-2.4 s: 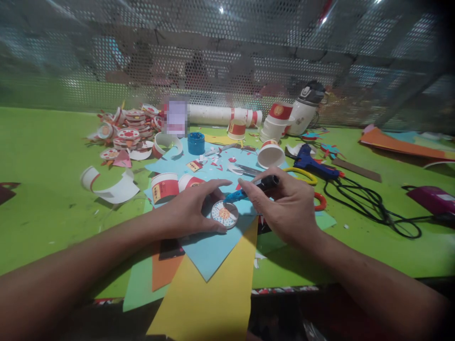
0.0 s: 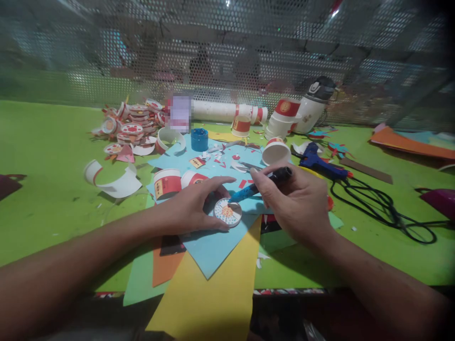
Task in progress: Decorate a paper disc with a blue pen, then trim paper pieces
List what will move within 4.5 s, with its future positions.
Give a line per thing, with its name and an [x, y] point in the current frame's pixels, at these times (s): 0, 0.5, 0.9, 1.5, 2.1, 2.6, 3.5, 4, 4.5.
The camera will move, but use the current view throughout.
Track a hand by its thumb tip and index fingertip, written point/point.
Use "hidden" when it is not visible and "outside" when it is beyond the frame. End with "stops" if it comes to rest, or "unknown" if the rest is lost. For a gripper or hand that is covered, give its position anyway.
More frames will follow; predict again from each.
right hand: [253, 173]/[259, 185] [249, 176]/[257, 186] [248, 177]/[256, 188] [246, 178]/[260, 191] [253, 175]/[260, 186] [245, 180]/[253, 187] [250, 176]/[257, 187] [249, 178]/[256, 188] [246, 180]/[253, 188]

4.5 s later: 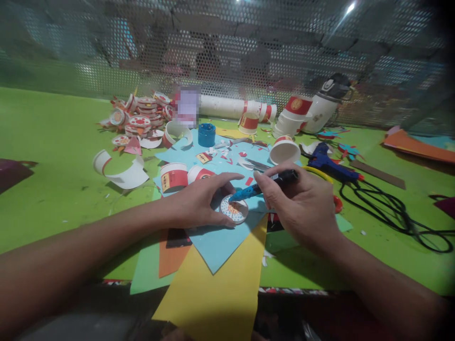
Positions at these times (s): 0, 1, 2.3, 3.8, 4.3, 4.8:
blue and black pen: [263, 187] [282, 179] [263, 186] [266, 186] [283, 179] [275, 183]
right hand: [256, 176]/[263, 185] [266, 170]/[280, 186] [249, 177]/[270, 193] [253, 170]/[278, 193] [272, 161]/[294, 186] [266, 164]/[282, 189]

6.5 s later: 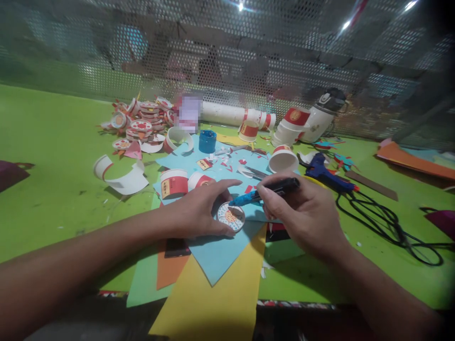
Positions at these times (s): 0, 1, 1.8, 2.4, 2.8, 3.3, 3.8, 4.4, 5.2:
blue and black pen: [264, 192] [257, 197] [290, 190] [286, 166] [271, 135] [214, 122] [219, 118] [229, 112] [289, 162]
left hand: [233, 235]/[239, 183] [234, 233]/[242, 183] [236, 234]/[241, 181] [236, 242]/[239, 190] [208, 151]/[202, 141] [223, 179]/[225, 180] [229, 186]/[229, 189] [229, 191]/[230, 191] [216, 229]/[237, 191]
right hand: [258, 191]/[261, 194] [250, 198]/[252, 198] [281, 180]/[283, 189] [288, 158]/[289, 163] [269, 122]/[270, 134] [204, 117]/[208, 115] [212, 118]/[216, 116] [221, 108]/[222, 108] [308, 133]/[308, 154]

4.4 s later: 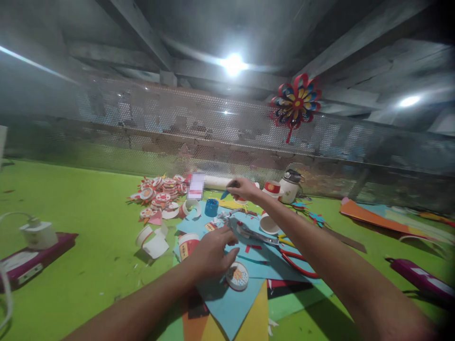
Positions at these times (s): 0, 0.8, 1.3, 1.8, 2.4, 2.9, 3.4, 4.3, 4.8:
blue and black pen: [229, 189] [270, 226] [263, 241] [255, 249] [254, 251] [253, 250] [260, 248] [255, 250] [256, 254]
left hand: [236, 250]/[236, 250] [229, 285]/[240, 250] [232, 284]/[244, 246] [236, 288]/[244, 243] [236, 288]/[244, 243] [237, 289]/[245, 245] stops
right hand: [224, 188]/[224, 187] [275, 209]/[279, 221] [263, 231]/[266, 241] [252, 246]/[256, 249] [251, 248]/[254, 250] [250, 248]/[253, 251] [259, 240]/[262, 248] [251, 247]/[256, 251] [251, 248]/[259, 255]

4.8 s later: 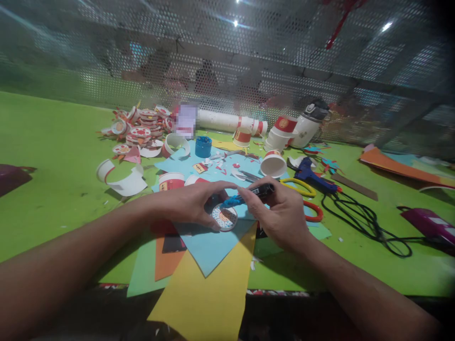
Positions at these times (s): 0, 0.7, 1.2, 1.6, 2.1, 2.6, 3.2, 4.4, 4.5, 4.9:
right hand: [241, 191]/[251, 198] [243, 188]/[251, 198] [240, 190]/[249, 199] [245, 187]/[254, 198] [244, 187]/[253, 199] [241, 190]/[252, 200] [244, 190]/[259, 204] [243, 188]/[257, 203] [241, 189]/[257, 203] [240, 191]/[253, 201]

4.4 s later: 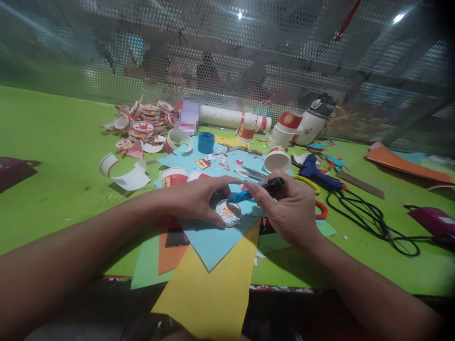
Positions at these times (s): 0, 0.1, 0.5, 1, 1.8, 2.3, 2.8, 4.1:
right hand: [247, 183]/[262, 198] [245, 184]/[262, 198] [244, 186]/[258, 197] [255, 181]/[263, 192] [245, 185]/[256, 195] [244, 185]/[253, 193] [255, 175]/[265, 192] [239, 189]/[258, 201]

